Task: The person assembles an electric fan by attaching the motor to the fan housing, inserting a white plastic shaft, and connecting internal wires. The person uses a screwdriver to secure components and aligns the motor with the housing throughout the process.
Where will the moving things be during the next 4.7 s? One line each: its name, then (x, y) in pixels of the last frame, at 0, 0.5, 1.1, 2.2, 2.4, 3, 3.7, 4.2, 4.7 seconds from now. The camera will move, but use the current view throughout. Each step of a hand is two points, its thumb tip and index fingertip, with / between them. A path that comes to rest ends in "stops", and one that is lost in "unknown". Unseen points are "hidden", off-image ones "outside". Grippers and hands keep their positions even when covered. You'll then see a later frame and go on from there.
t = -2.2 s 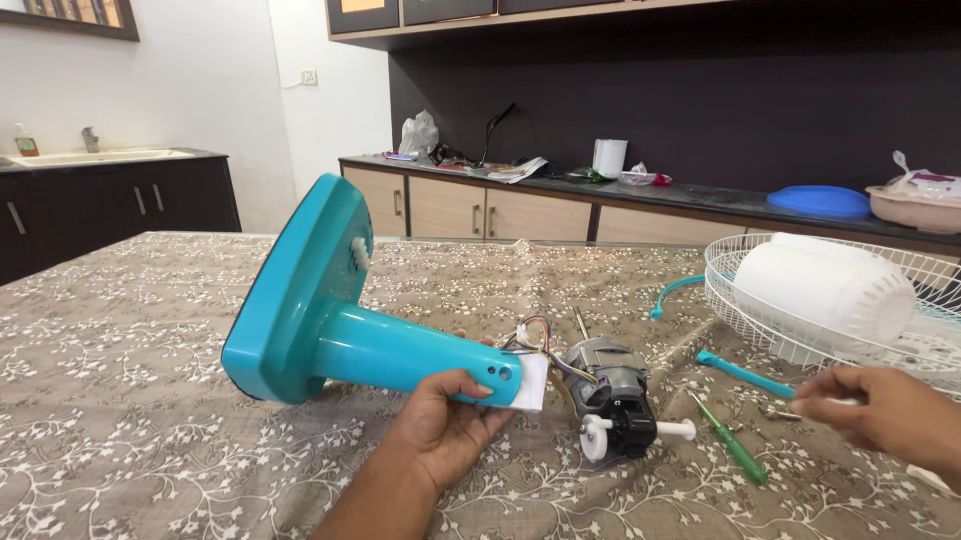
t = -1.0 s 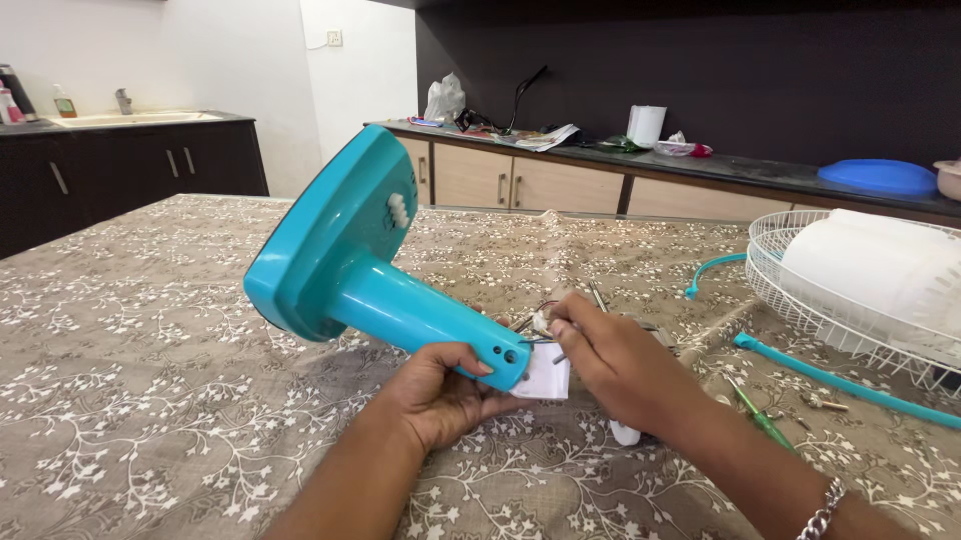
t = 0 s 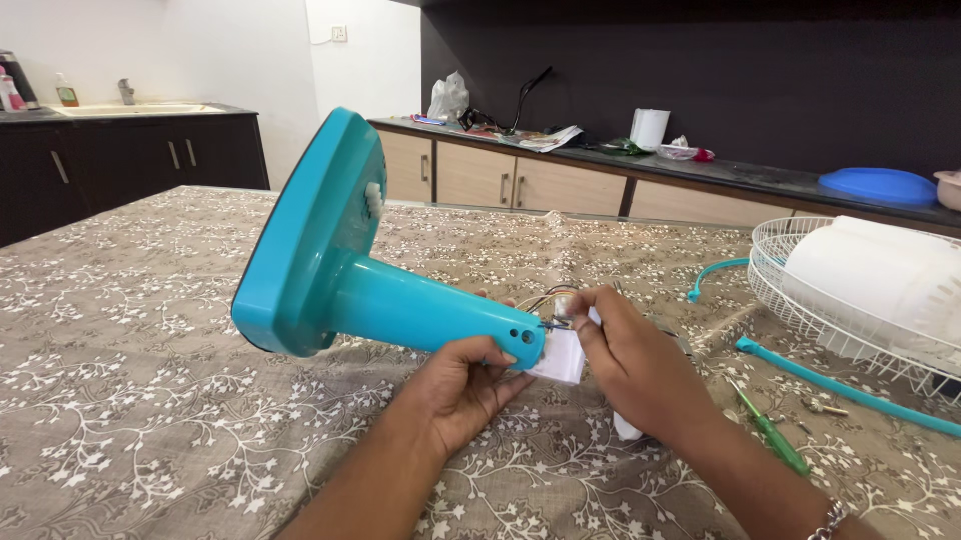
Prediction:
teal fan base with neck: (357, 276) (331, 280) (302, 280) (307, 282) (311, 286) (307, 279) stops
white wing knob screw: (583, 320) hidden hidden hidden hidden hidden (528, 288) (504, 305) (494, 304)
left hand: (502, 359)/(513, 317) (482, 352)/(496, 298) (476, 342)/(468, 285) (483, 335)/(484, 292) (482, 334)/(487, 294) (480, 333)/(484, 290) (489, 338)/(474, 278) (485, 331)/(482, 295) (482, 330)/(481, 315)
right hand: (580, 323)/(577, 314) (567, 341)/(555, 335) (518, 319)/(521, 334) (523, 304)/(532, 324) (519, 304)/(526, 322) (523, 304)/(529, 319) (529, 303)/(524, 278) (500, 323)/(491, 285) (497, 322)/(539, 319)

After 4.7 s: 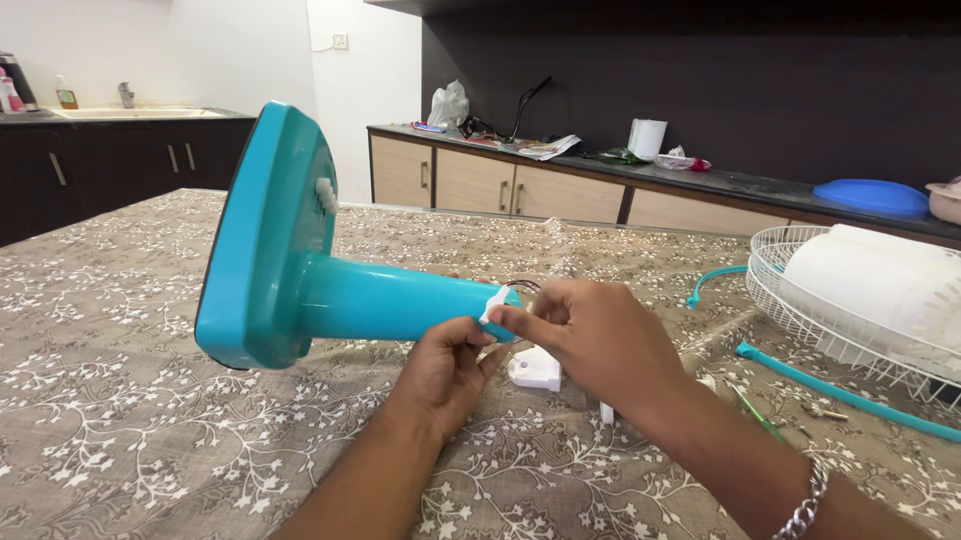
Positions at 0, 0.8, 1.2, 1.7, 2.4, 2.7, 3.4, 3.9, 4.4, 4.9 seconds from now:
teal fan base with neck: (312, 278) (318, 274) (322, 274) (325, 271) (317, 278) (323, 280) (345, 280) (360, 285) (376, 267) (381, 270)
fan motor with white bracket: (608, 402) (608, 402) (608, 402) (608, 402) (623, 388) (630, 386) stops
white wing knob screw: (495, 306) (501, 307) (498, 307) (501, 304) (540, 317) stops
left hand: (483, 332)/(481, 317) (484, 335)/(486, 313) (487, 334)/(482, 315) (488, 325)/(483, 322) (483, 334)/(481, 313) (485, 332)/(485, 315) (503, 341)/(502, 325) (515, 343)/(521, 328) (519, 346)/(531, 330) (524, 347)/(532, 327)
right hand: (498, 324)/(539, 322) (501, 338)/(510, 288) (497, 336)/(531, 341) (490, 326)/(520, 331) (563, 378)/(573, 335) (580, 359)/(589, 345) (620, 332)/(624, 329) (625, 333)/(633, 324) (611, 343)/(623, 331) (609, 340)/(621, 327)

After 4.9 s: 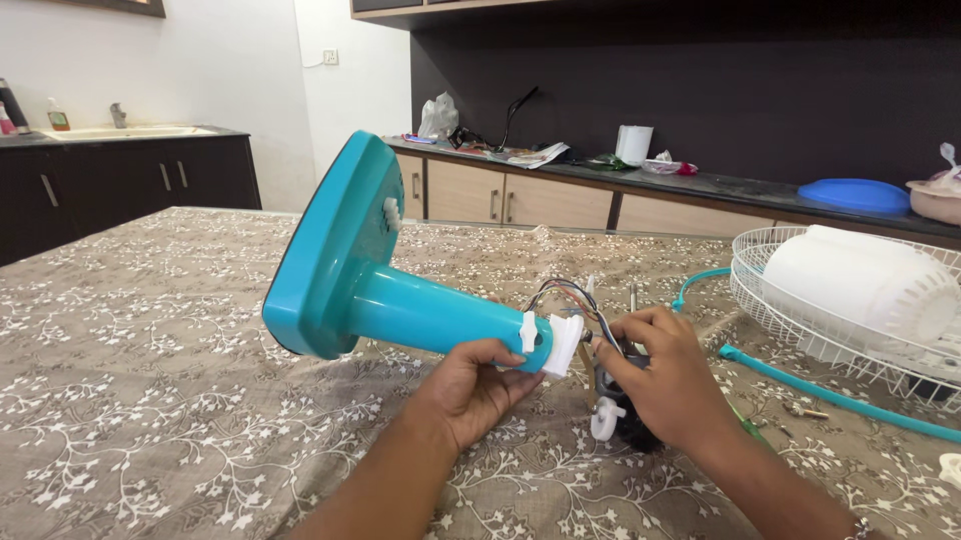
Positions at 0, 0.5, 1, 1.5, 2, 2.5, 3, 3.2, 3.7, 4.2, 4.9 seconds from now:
teal fan base with neck: (371, 285) (372, 288) (376, 296) (374, 299) (374, 298) (375, 299) (372, 296) (374, 296) (390, 293) stops
small metal bolt: (811, 413) (811, 413) (811, 413) (811, 413) (811, 413) (784, 360) (759, 312) (750, 294) (633, 327) (645, 320) (597, 350)
left hand: (515, 358)/(523, 338) (510, 362)/(522, 341) (505, 365)/(524, 343) (511, 355)/(520, 344) (512, 355)/(523, 346) (514, 356)/(528, 342) (513, 354)/(527, 341) (513, 354)/(526, 337) (513, 337)/(524, 340) (557, 398)/(528, 418) (588, 362)/(595, 345)
right hand: (598, 349)/(611, 335) (601, 345)/(611, 335) (599, 337)/(609, 334) (591, 335)/(600, 334) (617, 303)/(629, 326) (787, 406)/(795, 397) (790, 363)/(798, 375) (754, 302)/(744, 313) (642, 327)/(634, 316) (653, 336)/(639, 324) (620, 359)/(618, 344)

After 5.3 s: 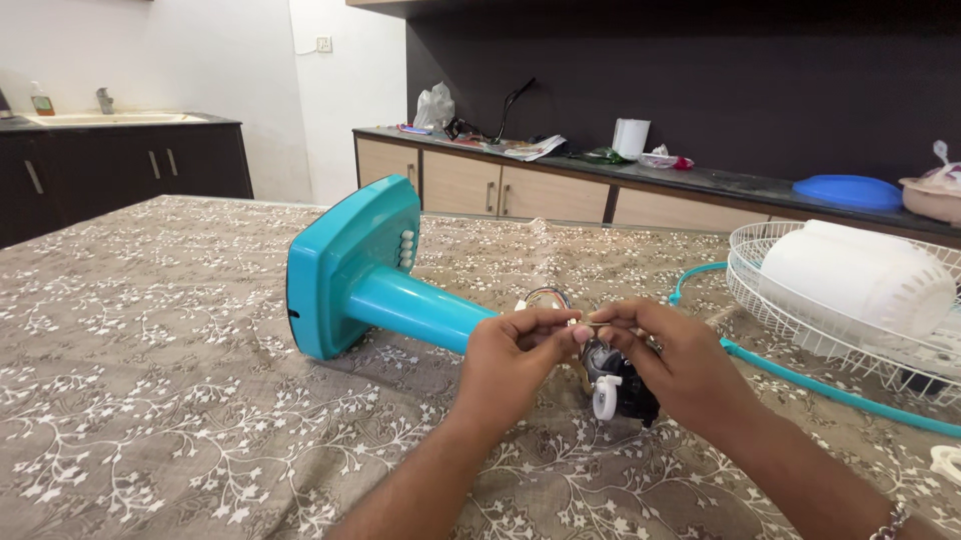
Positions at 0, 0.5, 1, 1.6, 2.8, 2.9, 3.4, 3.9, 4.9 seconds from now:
small metal bolt: (586, 324) (598, 337) (599, 344) (601, 355) (596, 349) (596, 354) stops
left hand: (578, 333)/(576, 320) (586, 349)/(590, 344) (586, 348)/(595, 347) (596, 367)/(600, 345) (589, 370)/(584, 351) (590, 371)/(585, 353) (595, 378)/(590, 362) stops
right hand: (608, 333)/(602, 320) (613, 341)/(612, 331) (616, 353)/(616, 338) (620, 340)/(624, 361) (617, 353)/(617, 341) (617, 352)/(614, 349) (618, 354)/(613, 361) stops

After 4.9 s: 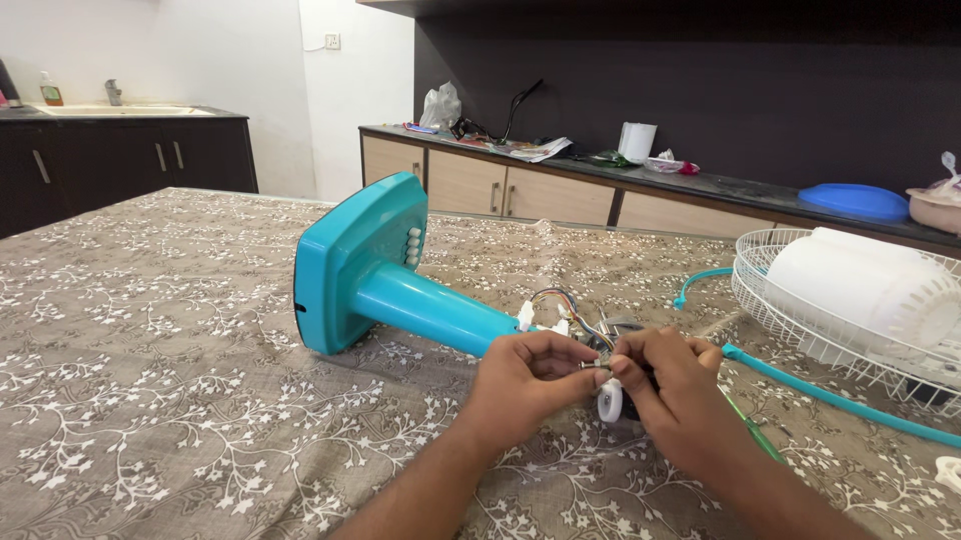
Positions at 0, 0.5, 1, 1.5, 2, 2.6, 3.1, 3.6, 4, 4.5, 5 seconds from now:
small metal bolt: (601, 364) (601, 365) (599, 363) (592, 364) (593, 362) (598, 352) (593, 341) stops
left hand: (597, 382)/(591, 365) (599, 385)/(593, 366) (598, 382)/(593, 365) (599, 377)/(592, 365) (599, 379)/(597, 362) (593, 370)/(593, 349) (572, 352)/(576, 337) (583, 361)/(585, 346) (575, 356)/(580, 343) (578, 361)/(582, 349) (582, 360)/(584, 347)
right hand: (621, 365)/(619, 364) (621, 357)/(617, 368) (624, 354)/(616, 365) (623, 359)/(616, 360) (620, 365)/(617, 362) (620, 353)/(612, 359) (607, 369)/(628, 327) stops

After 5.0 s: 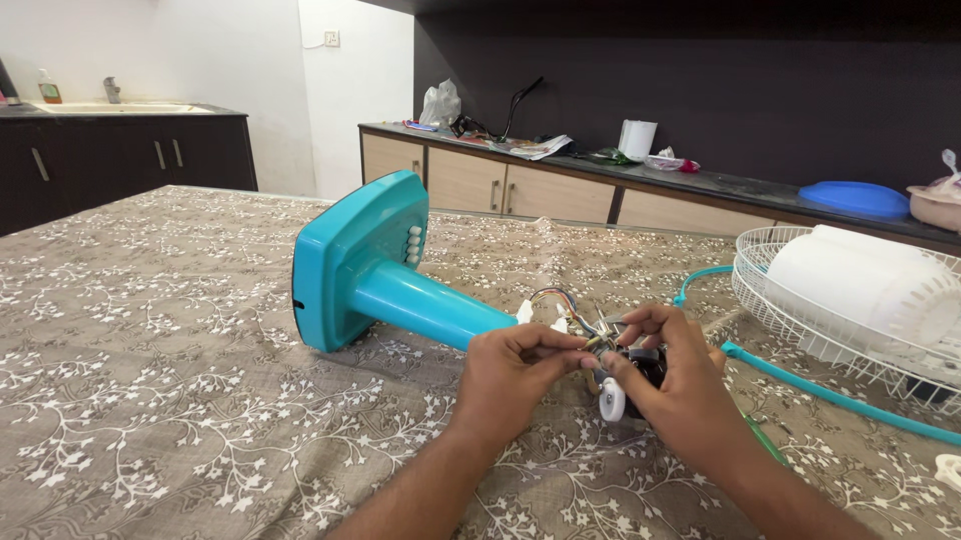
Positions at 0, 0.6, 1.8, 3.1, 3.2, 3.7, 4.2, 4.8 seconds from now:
small metal bolt: (593, 342) (594, 343) (595, 341) hidden hidden hidden hidden (625, 342)
left hand: (581, 359)/(583, 346) (579, 362)/(584, 351) (579, 364)/(582, 354) (517, 303)/(484, 308) (519, 303)/(486, 309) (456, 292)/(414, 310) (534, 320)/(507, 320) (616, 375)/(624, 325)
right hand: (612, 358)/(629, 325) (619, 357)/(629, 320) (630, 358)/(632, 319) (715, 313)/(708, 338) (720, 322)/(721, 340) (742, 337)/(753, 367) (719, 322)/(715, 346) (664, 350)/(641, 357)

